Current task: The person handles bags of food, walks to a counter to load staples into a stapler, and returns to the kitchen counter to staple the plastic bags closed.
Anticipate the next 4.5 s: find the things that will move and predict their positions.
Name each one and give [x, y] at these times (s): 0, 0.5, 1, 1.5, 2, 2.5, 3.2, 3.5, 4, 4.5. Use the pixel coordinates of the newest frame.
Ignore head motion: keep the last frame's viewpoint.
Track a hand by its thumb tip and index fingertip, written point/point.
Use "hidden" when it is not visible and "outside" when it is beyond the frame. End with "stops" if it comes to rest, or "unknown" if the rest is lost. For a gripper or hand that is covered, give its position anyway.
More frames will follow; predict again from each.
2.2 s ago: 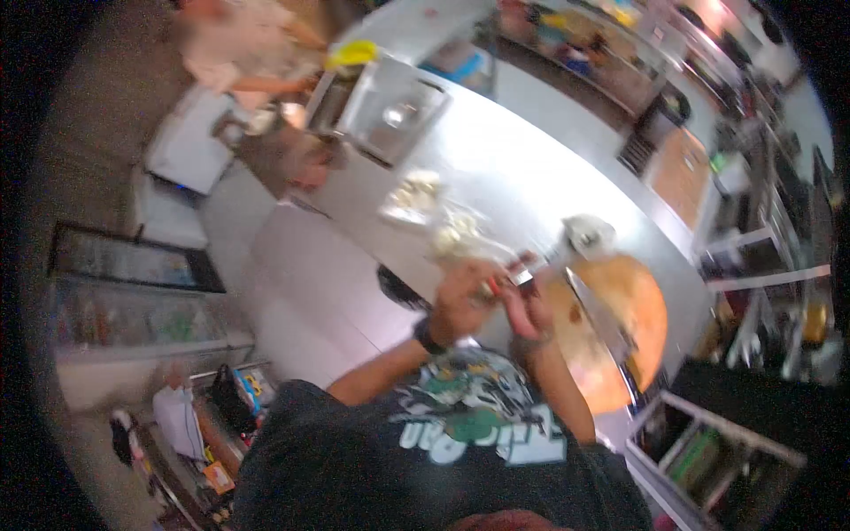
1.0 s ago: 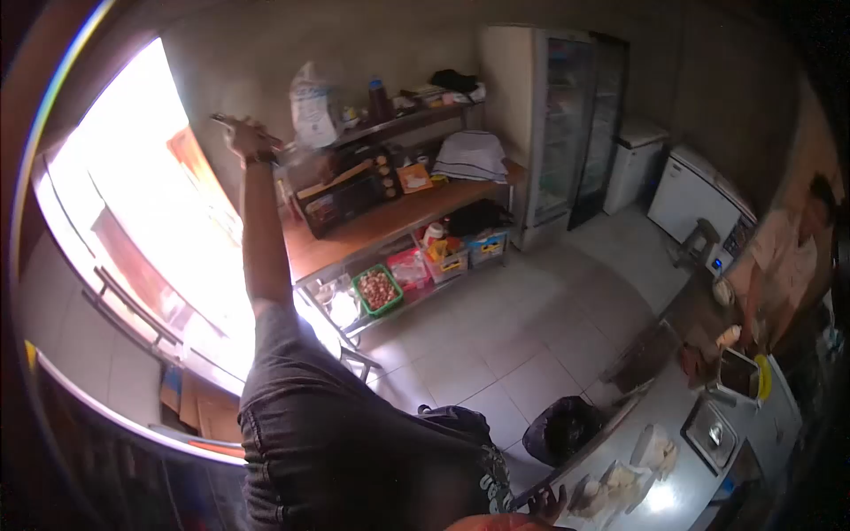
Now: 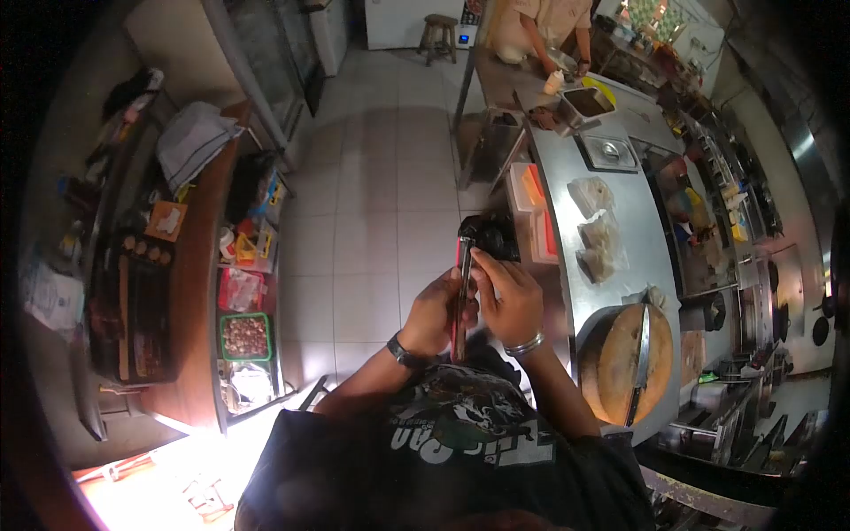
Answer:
red stapler: [461, 295] [421, 322] [432, 309] [426, 315] [424, 309] [426, 307] [379, 324] [384, 312] [417, 309] [407, 313]
left hand: [452, 271]/[469, 280] [419, 284]/[441, 288] [431, 272]/[448, 289] [426, 277]/[451, 282] [418, 273]/[449, 273] [418, 270]/[448, 272] [371, 301]/[389, 301] [374, 282]/[403, 275] [410, 275]/[430, 290] [401, 280]/[420, 289]
right hand: [479, 272]/[479, 255] [447, 272]/[449, 264] [461, 275]/[454, 268] [445, 309]/[441, 299] [437, 317]/[437, 300] [446, 306]/[444, 273] [377, 316]/[368, 307] [387, 310]/[382, 296] [422, 295]/[433, 259] [413, 297]/[421, 275]

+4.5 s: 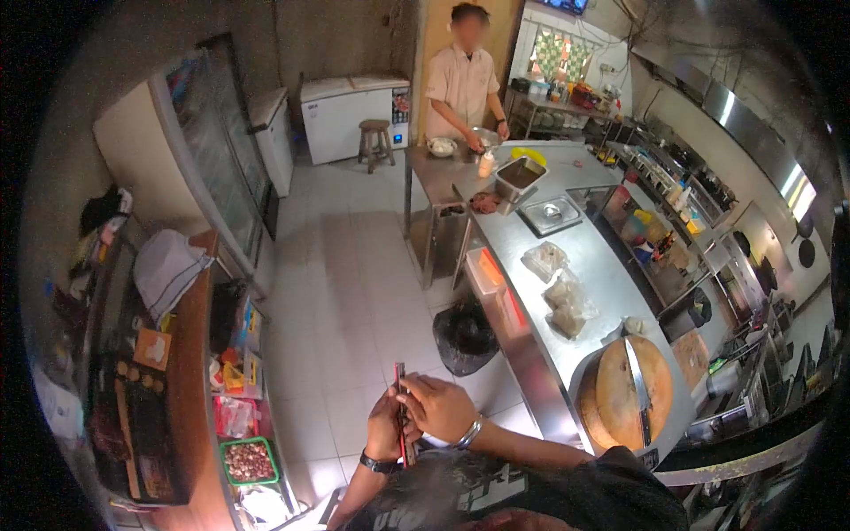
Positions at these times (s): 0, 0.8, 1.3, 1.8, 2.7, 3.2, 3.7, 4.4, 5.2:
red stapler: [401, 414] [446, 377] [489, 325] [461, 308] [422, 316] [415, 305] [364, 284] [314, 191] [354, 123]
left hand: [389, 388]/[408, 392] [434, 354]/[453, 349] [476, 304]/[488, 304] [451, 284]/[463, 281] [406, 293]/[418, 287] [406, 292]/[415, 288] [345, 260]/[361, 267] [304, 179]/[313, 186] [350, 114]/[356, 117]
right hand: [402, 400]/[405, 380] [453, 363]/[455, 358] [500, 313]/[499, 309] [690, 305]/[687, 315] [594, 323]/[589, 334] [548, 323]/[536, 335] [419, 270]/[406, 273] [403, 229]/[404, 228] [386, 137]/[384, 138]

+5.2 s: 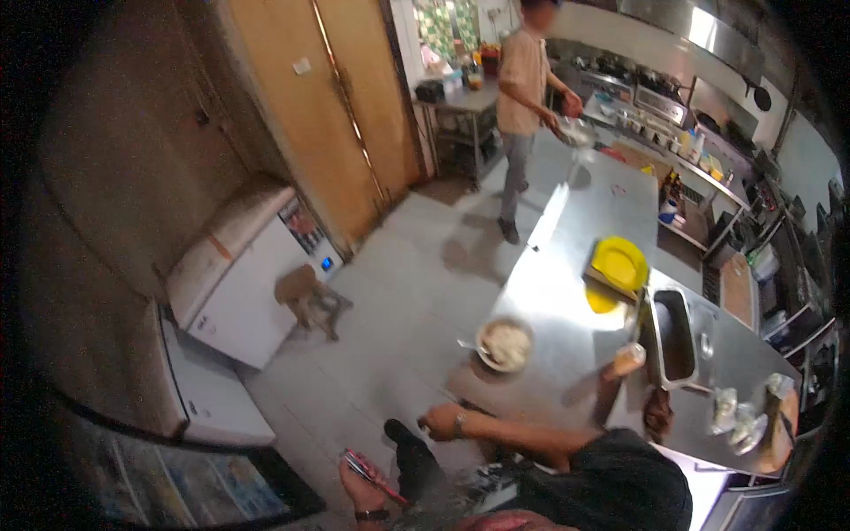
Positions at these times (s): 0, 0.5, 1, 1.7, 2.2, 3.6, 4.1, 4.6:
red stapler: [373, 478] [305, 302] [325, 211] [325, 104] [332, 72] [382, 102] [358, 84] [333, 86]
wooden door with one slatted side: [368, 93] [368, 93] [368, 93] [368, 93] [368, 93] [425, 43] [449, 70] [433, 49]
left hand: [339, 458]/[359, 460] [289, 286]/[302, 292] [317, 195]/[325, 199] [325, 96]/[323, 93] [331, 65]/[328, 62] [379, 95]/[383, 98] [350, 81]/[355, 81] [325, 84]/[328, 85]
right hand: [432, 431]/[425, 426] [315, 337]/[323, 331] [366, 214]/[373, 215] [394, 132]/[399, 132] [428, 114]/[433, 115] [442, 78]/[456, 79] [451, 92]/[460, 93] [428, 69]/[434, 69]

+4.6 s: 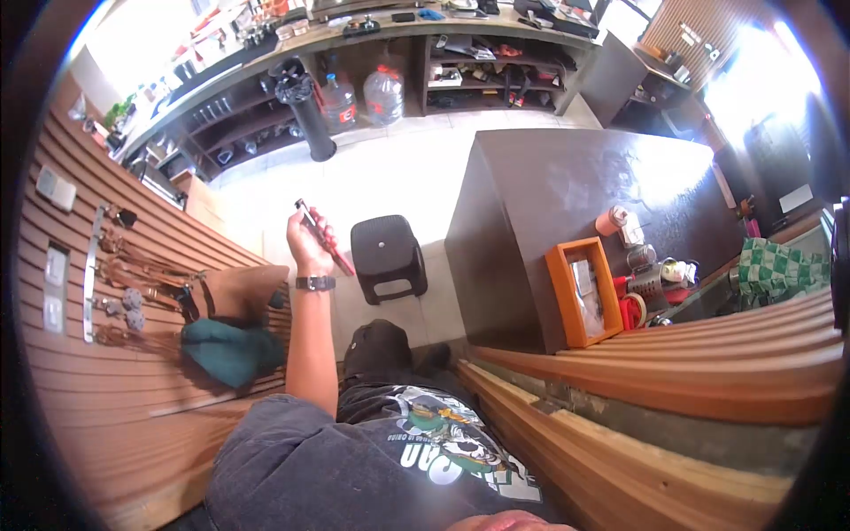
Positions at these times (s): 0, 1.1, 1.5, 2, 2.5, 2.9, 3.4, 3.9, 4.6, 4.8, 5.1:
red stapler: [324, 238] [221, 173] [227, 158] [323, 78] [438, 45] [510, 38] [565, 49] [577, 42] [565, 24] [565, 30] [579, 34]
wooden door with one slatted side: [691, 356] hidden hidden [497, 478] outside outside outside hidden hidden hidden hidden
left hand: [299, 209]/[313, 213] [219, 160]/[227, 156] [225, 145]/[234, 142] [331, 63]/[334, 69] [451, 36]/[452, 41] [522, 35]/[522, 38] [576, 51]/[577, 56] [580, 39]/[583, 43] [563, 20]/[563, 23] [558, 24]/[556, 26] [573, 28]/[569, 30]
right hand: [611, 401]/[622, 400] [398, 190]/[411, 191] [412, 202]/[423, 207] [468, 392]/[464, 405] [424, 190]/[434, 199] [465, 134]/[473, 146] [544, 136]/[548, 144] [638, 114]/[641, 113] [589, 42]/[587, 45] stops

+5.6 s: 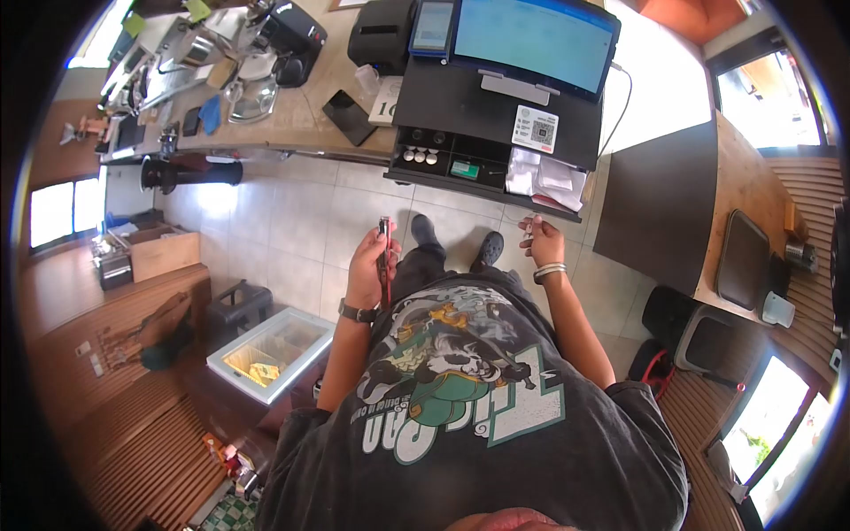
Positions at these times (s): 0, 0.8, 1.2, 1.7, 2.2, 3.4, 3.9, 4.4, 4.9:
red stapler: [385, 262] [357, 259] [342, 249] [384, 203] [375, 209] [323, 238] [349, 239] [361, 235] [357, 237]
small green staple box: [465, 169] [465, 169] [462, 170] [456, 162] [418, 189] [370, 212] [379, 215] [376, 205] [372, 207]
left hand: [382, 236]/[393, 227] [360, 238]/[367, 229] [345, 226]/[354, 217] [406, 185]/[409, 178] [392, 179]/[391, 182] [346, 222]/[337, 215] [355, 200]/[356, 204] stops
right hand: [536, 215]/[525, 222] [470, 164]/[474, 165] [468, 171]/[471, 167] [446, 173]/[452, 160] [410, 205]/[410, 180] [381, 236]/[382, 216] [382, 219]/[385, 214] [388, 213]/[374, 206] [379, 224]/[368, 217]

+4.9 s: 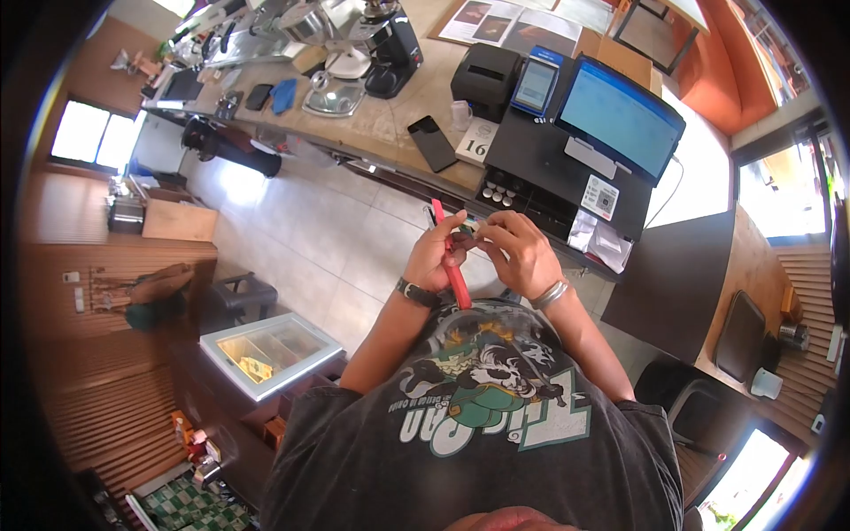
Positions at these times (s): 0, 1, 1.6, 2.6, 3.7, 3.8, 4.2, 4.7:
red stapler: [449, 252] [448, 252] [446, 260] [446, 263] [477, 220] [502, 206] [480, 222] [479, 238]
small green staple box: [470, 228] [467, 223] [463, 244] [463, 250] [505, 214] [517, 214] [506, 221] [501, 227]
left hand: [457, 213]/[459, 226] [448, 213]/[459, 224] [458, 223]/[458, 234] [459, 226]/[460, 239] [508, 211]/[497, 210] [520, 211]/[506, 206] [510, 212]/[505, 211] [492, 214]/[500, 214]
right hand: [490, 243]/[485, 234] [487, 234]/[487, 223] [495, 248]/[480, 235] [495, 263]/[487, 256] [508, 214]/[503, 206] [516, 213]/[506, 206] [530, 224]/[520, 214] [529, 236]/[527, 220]

